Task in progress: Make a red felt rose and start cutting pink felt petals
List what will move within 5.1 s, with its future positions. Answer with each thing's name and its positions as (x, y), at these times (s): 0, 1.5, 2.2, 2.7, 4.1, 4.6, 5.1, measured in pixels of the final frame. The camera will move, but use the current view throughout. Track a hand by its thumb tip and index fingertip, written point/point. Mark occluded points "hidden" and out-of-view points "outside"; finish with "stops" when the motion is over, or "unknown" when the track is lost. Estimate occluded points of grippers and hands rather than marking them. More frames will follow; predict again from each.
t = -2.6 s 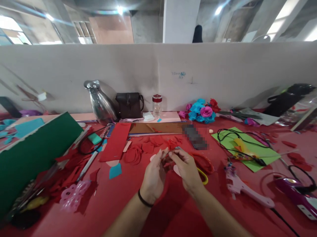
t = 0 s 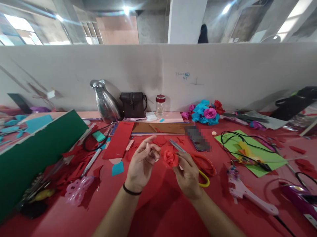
red felt rose: (169, 157) (173, 151) (162, 145) (164, 146) (166, 148) (166, 148) (163, 145)
pink hot glue gun: (241, 188) (241, 188) (241, 188) (239, 186) (198, 159) (199, 157) (207, 161)
left hand: (156, 146)/(158, 141) (175, 157)/(172, 162) (167, 152)/(164, 156) (166, 153)/(163, 153) stops
right hand: (175, 162)/(169, 158) (181, 150)/(177, 150) (225, 165)/(230, 164) (254, 202)/(243, 189) (192, 166)/(195, 174) (194, 163)/(187, 165) (203, 167)/(197, 174)

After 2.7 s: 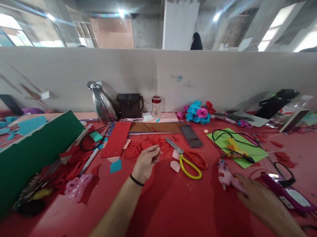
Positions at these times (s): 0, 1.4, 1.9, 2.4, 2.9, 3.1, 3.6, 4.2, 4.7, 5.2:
red felt rose: (160, 143) (162, 145) (162, 145) (160, 142) (162, 143) (162, 143) (159, 142) (160, 142) (168, 147) (170, 150)
pink hot glue gun: (228, 178) (191, 153) (191, 152) (198, 154) (193, 152) (194, 152) (202, 155) (231, 174) (238, 177) (238, 177)
left hand: (162, 149)/(159, 150) (164, 150)/(161, 151) (164, 150)/(161, 150) (163, 149)/(159, 150) (164, 150)/(161, 152) (164, 150)/(161, 151) (163, 148)/(160, 151) (162, 149)/(159, 150) (169, 153)/(165, 155) (171, 156)/(168, 157)
right hand: (240, 190)/(231, 180) (185, 160)/(189, 167) (187, 157)/(182, 160) (194, 159)/(190, 167) (189, 157)/(190, 167) (189, 157)/(191, 168) (195, 160)/(196, 164) (235, 176)/(226, 167) (169, 151)/(168, 152) (171, 152)/(171, 151)

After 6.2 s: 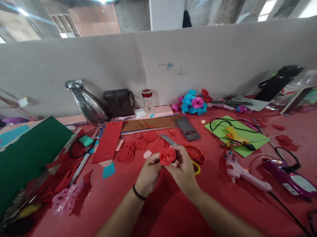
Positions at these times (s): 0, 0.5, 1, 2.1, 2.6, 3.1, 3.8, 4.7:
red felt rose: (167, 156) (166, 154) (161, 155) (146, 143) (155, 146) (157, 145) (158, 146) (164, 149)
pink hot glue gun: (237, 170) (237, 170) (237, 170) (237, 170) (237, 170) (237, 170) (225, 167) (228, 171)
left hand: (171, 163)/(169, 157) (171, 163)/(168, 156) (166, 157)/(167, 156) (154, 150)/(151, 150) (160, 154)/(156, 154) (161, 154)/(155, 153) (163, 155)/(158, 153) (167, 156)/(166, 155)
right hand: (163, 160)/(170, 154) (163, 158)/(169, 153) (177, 146)/(171, 152) (177, 146)/(174, 168) unknown

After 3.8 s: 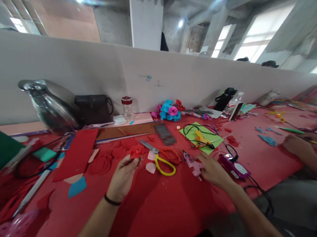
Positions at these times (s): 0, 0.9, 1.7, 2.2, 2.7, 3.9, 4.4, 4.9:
red felt rose: (137, 152) (143, 154) (141, 151) (141, 151) (143, 153) (132, 150) (133, 150) (136, 150)
pink hot glue gun: (194, 166) (195, 167) (195, 167) (195, 167) (195, 167) (190, 165) (161, 158) (158, 160)
left hand: (141, 160)/(136, 160) (145, 162)/(144, 161) (141, 157)/(142, 158) (141, 157)/(142, 157) (143, 158)/(143, 159) (135, 154)/(134, 157) (136, 155)/(133, 160) (138, 156)/(137, 160)
right hand: (207, 170)/(196, 163) (143, 162)/(140, 160) (144, 158)/(142, 155) (144, 161)/(139, 156) (147, 158)/(146, 157) (197, 168)/(192, 162) (154, 163)/(157, 167) (155, 165)/(155, 167)

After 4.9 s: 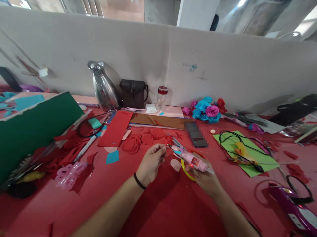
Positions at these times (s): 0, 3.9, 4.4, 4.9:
red felt rose: (167, 142) (168, 142) (155, 131) (122, 118)
pink hot glue gun: (193, 160) (194, 166) (206, 168) (232, 182)
left hand: (169, 148)/(166, 151) (169, 149)/(166, 150) (155, 139)/(152, 140) (130, 125)/(125, 127)
right hand: (185, 164)/(184, 165) (186, 166)/(187, 169) (210, 173)/(206, 171) (234, 182)/(227, 177)

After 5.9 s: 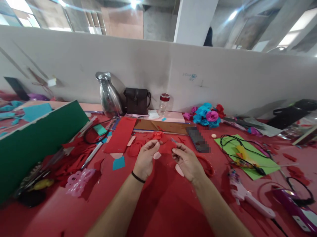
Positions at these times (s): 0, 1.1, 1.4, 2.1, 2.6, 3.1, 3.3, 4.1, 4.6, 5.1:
red felt rose: (157, 136) (171, 143) (170, 143) (168, 147) (166, 148) (167, 147) (167, 147) (167, 150) (168, 150) (163, 148)
red felt petal: (174, 151) (181, 144) (179, 145) (179, 144) (179, 145) (177, 145) (176, 146) (176, 151) (176, 152) hidden
left hand: (163, 144)/(158, 144) (174, 152)/(173, 149) (174, 152)/(173, 150) (175, 154)/(173, 153) (175, 154)/(171, 152) (175, 154)/(171, 152) (174, 155)/(170, 152) (174, 155)/(171, 152) (173, 155)/(173, 153) (170, 152)/(168, 152)
right hand: (172, 149)/(172, 148) (183, 148)/(179, 148) (180, 149)/(176, 150) (180, 149)/(175, 152) (181, 150)/(176, 156) (179, 153)/(174, 149) (177, 154)/(174, 148) (174, 154)/(172, 151) (173, 156)/(173, 152) (181, 154)/(178, 149)

